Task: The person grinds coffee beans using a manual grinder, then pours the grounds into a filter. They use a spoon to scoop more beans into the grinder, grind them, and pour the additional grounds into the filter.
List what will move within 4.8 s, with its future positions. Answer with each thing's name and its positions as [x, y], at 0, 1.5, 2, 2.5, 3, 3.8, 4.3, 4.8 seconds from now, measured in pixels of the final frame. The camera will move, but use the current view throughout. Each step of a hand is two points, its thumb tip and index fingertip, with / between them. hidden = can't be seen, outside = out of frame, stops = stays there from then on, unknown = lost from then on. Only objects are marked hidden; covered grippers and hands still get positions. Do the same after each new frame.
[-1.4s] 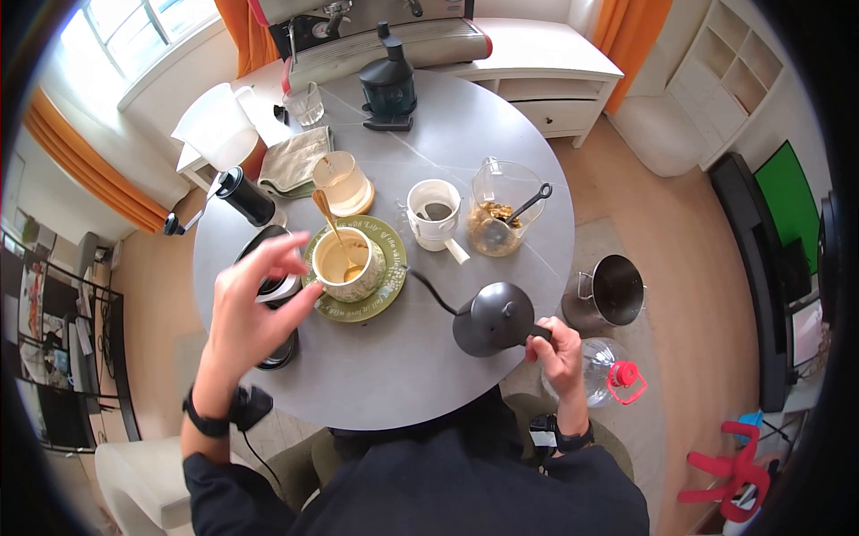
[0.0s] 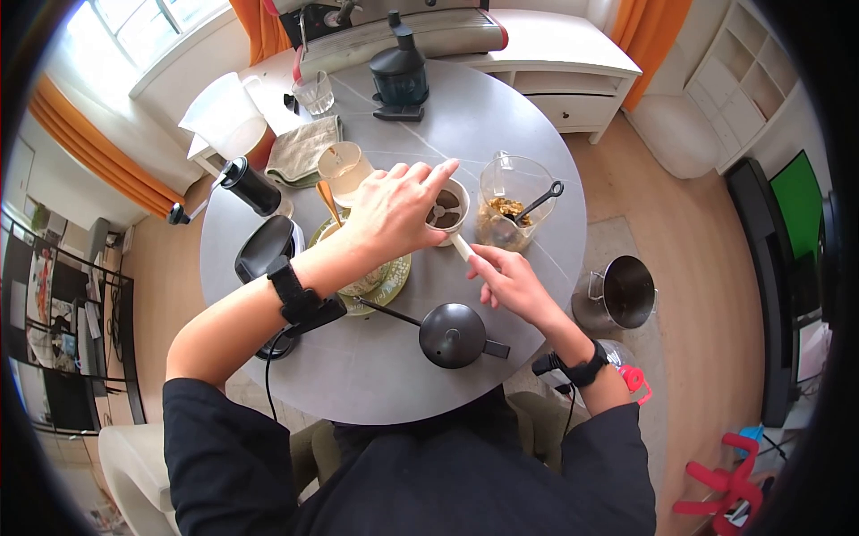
white cylindrical coffee filter: [447, 205] [390, 183] [296, 205] [284, 219] [319, 197] [438, 209] stops
white cup with stick handle: [447, 236] [394, 229] [335, 233] [332, 230] [351, 228] [436, 244] stops
left hand: [438, 233]/[452, 159] [402, 211]/[375, 122] [308, 231]/[279, 148] [296, 243]/[265, 164] [329, 221]/[295, 146] [448, 238]/[421, 160] [248, 236]/[240, 219] [256, 204]/[231, 188]
right hand: [471, 258]/[468, 249] [425, 234]/[423, 245] [381, 247]/[384, 258] [373, 242]/[390, 252] [382, 240]/[385, 251] [456, 253]/[453, 265] [488, 273]/[491, 276] [484, 352]/[486, 351]

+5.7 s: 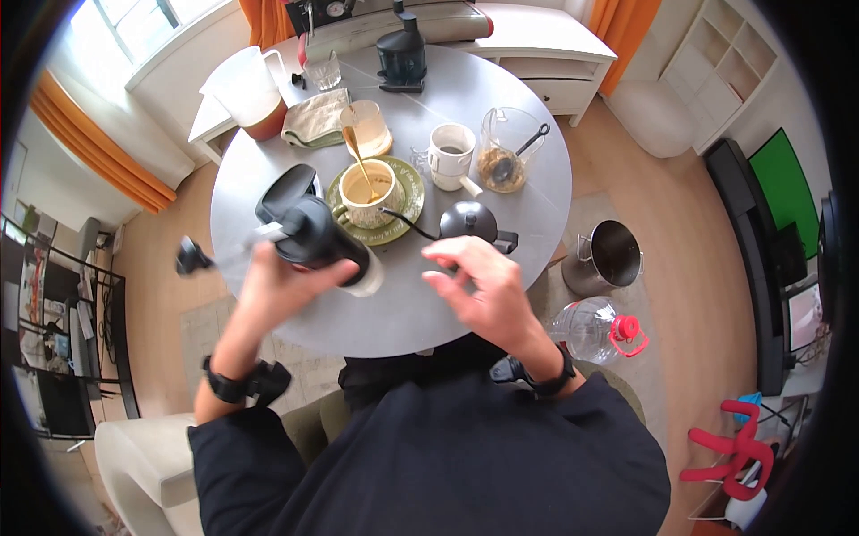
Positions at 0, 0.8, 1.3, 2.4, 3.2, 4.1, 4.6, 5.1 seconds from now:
black manual coffee grinder body: [331, 247] [399, 263] stops
grinder lid with crank handle: [266, 234] [347, 257] [347, 256] [285, 348] [286, 363] [304, 366] [304, 368] [311, 365]
left hand: [344, 268]/[328, 225] [407, 284]/[393, 260] [359, 284]/[348, 266] [264, 332]/[272, 326] [271, 347]/[277, 341] [298, 347]/[300, 340] [302, 354]/[300, 348] [306, 352]/[307, 347]
right hand: [431, 277]/[431, 253] [383, 283]/[395, 215] [430, 452]/[335, 408] [557, 124]/[573, 134] [521, 119]/[539, 110] [532, 124]/[532, 121] [526, 123]/[526, 115] [528, 125]/[530, 129]

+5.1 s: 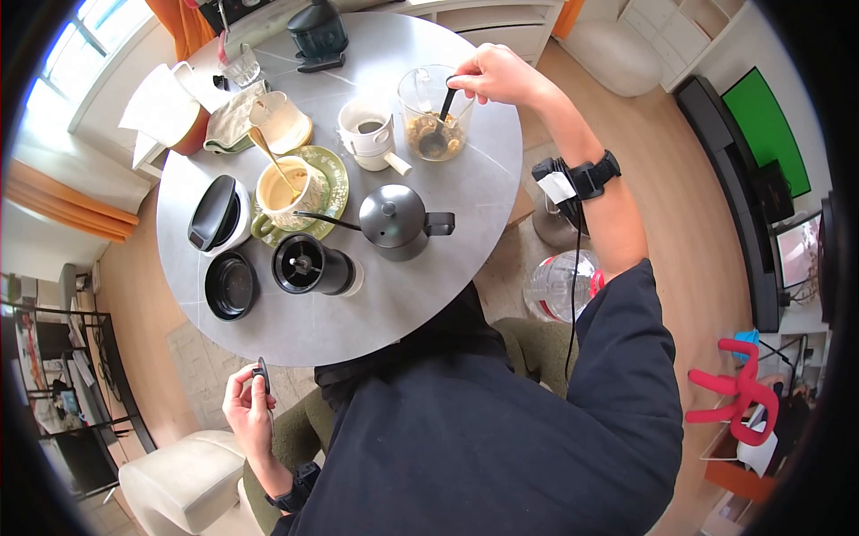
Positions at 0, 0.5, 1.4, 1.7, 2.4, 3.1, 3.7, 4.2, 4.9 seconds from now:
grinder lid with crank handle: [266, 385] [264, 378] [271, 371] [271, 370] [253, 280] [252, 287] [273, 259] [357, 206] [270, 247]
black measuring scoop: [444, 110] [454, 85] [232, 266] [218, 302] [436, 106] hidden hidden hidden [210, 260]
left hand: [256, 375]/[258, 368] [258, 373]/[256, 365] [265, 372]/[260, 363] [265, 372]/[261, 364] [284, 283]/[261, 258] [302, 340]/[278, 326] [342, 296]/[331, 271] [338, 292]/[321, 256] [336, 295]/[319, 265]
right hand: [451, 82]/[456, 85] [488, 49]/[493, 66] [365, 180]/[371, 166] [364, 240]/[352, 235] [481, 72]/[495, 80] [281, 209]/[265, 195] [199, 290]/[186, 290] [393, 172]/[367, 147] [194, 272]/[185, 244]

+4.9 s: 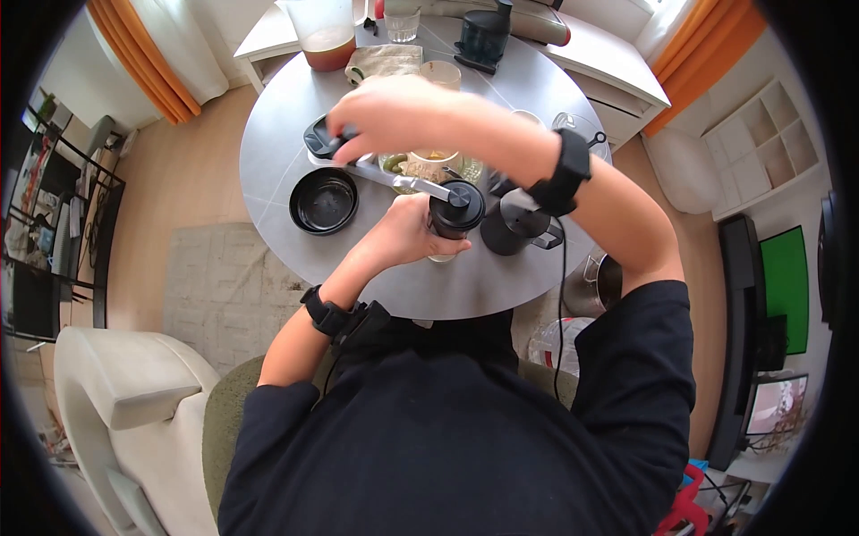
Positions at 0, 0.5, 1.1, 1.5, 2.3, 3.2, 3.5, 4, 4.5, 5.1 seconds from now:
grinder lid with crank handle: [409, 184] [499, 204] [415, 184] [496, 182] [441, 170] [414, 188] [490, 174] [443, 236] [487, 173] [444, 222]
left hand: [462, 251]/[455, 220] [465, 248]/[458, 217] [466, 249]/[457, 217] [466, 250]/[459, 214] [462, 244]/[453, 210] [458, 244]/[449, 210] [464, 245]/[456, 206] stops
right hand: [345, 160]/[342, 132] [577, 225]/[572, 189] [348, 174]/[363, 139] [537, 163]/[554, 139] [386, 126]/[393, 98] [341, 179]/[340, 140] [511, 137]/[523, 114] [416, 351]/[400, 313] [500, 127]/[504, 107] [394, 326]/[377, 288]

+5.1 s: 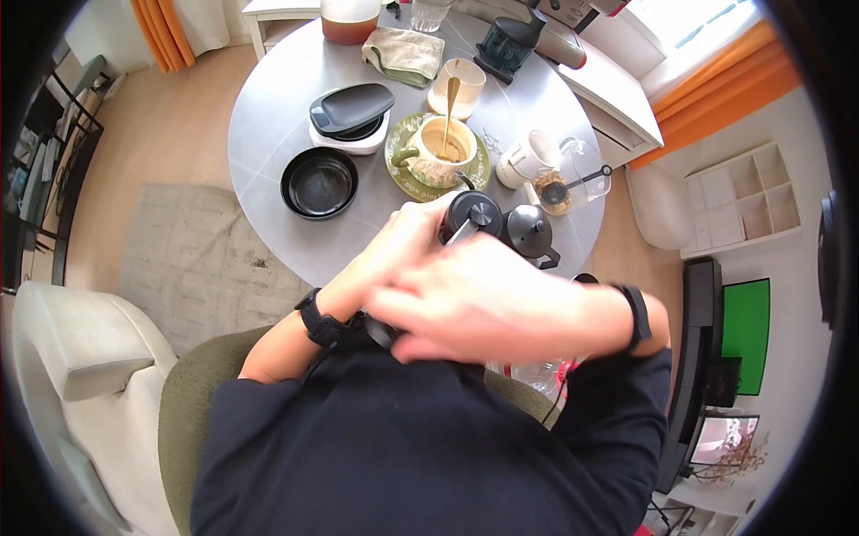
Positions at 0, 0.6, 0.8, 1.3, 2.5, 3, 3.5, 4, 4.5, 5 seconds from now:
grinder lid with crank handle: [462, 233] [515, 229] [488, 251] [451, 177] [482, 179] [482, 247] [463, 169] [491, 250] [459, 168] [492, 254]
right hand: [411, 342]/[398, 300] [583, 273]/[591, 238] [528, 369]/[529, 331] [400, 121]/[415, 90] [478, 120]/[494, 94] [504, 368]/[518, 349] [450, 118]/[466, 91] [532, 364]/[540, 331] [436, 119]/[449, 92] [530, 370]/[538, 330]

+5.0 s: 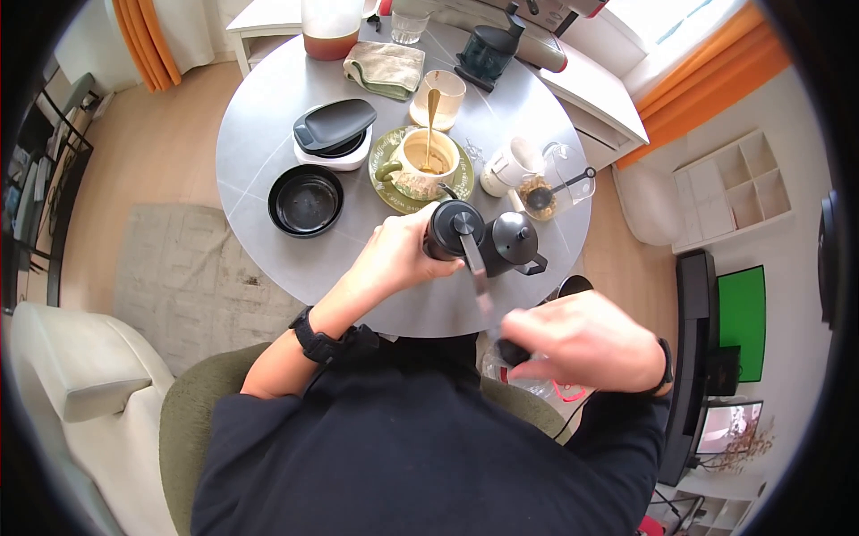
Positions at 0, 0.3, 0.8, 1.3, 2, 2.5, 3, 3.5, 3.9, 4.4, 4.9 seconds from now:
black manual coffee grinder body: [450, 234] [449, 234] [449, 232] [442, 254] [448, 234] [449, 233] [449, 232] [446, 232] [447, 232] [455, 225] [447, 233]
grinder lid with crank handle: [475, 264] [315, 228] [499, 232] [310, 203] [477, 268] [431, 179] [494, 252] [411, 193] [498, 210] [449, 252] [467, 182]
right hand: [519, 376]/[524, 337] [338, 257]/[350, 207] [558, 260]/[573, 227] [338, 243]/[340, 196] [516, 373]/[518, 333] [391, 136]/[399, 101] [552, 324]/[563, 283] [340, 171]/[360, 130] [547, 211]/[560, 191] [382, 360]/[397, 316] [481, 140]/[489, 114]

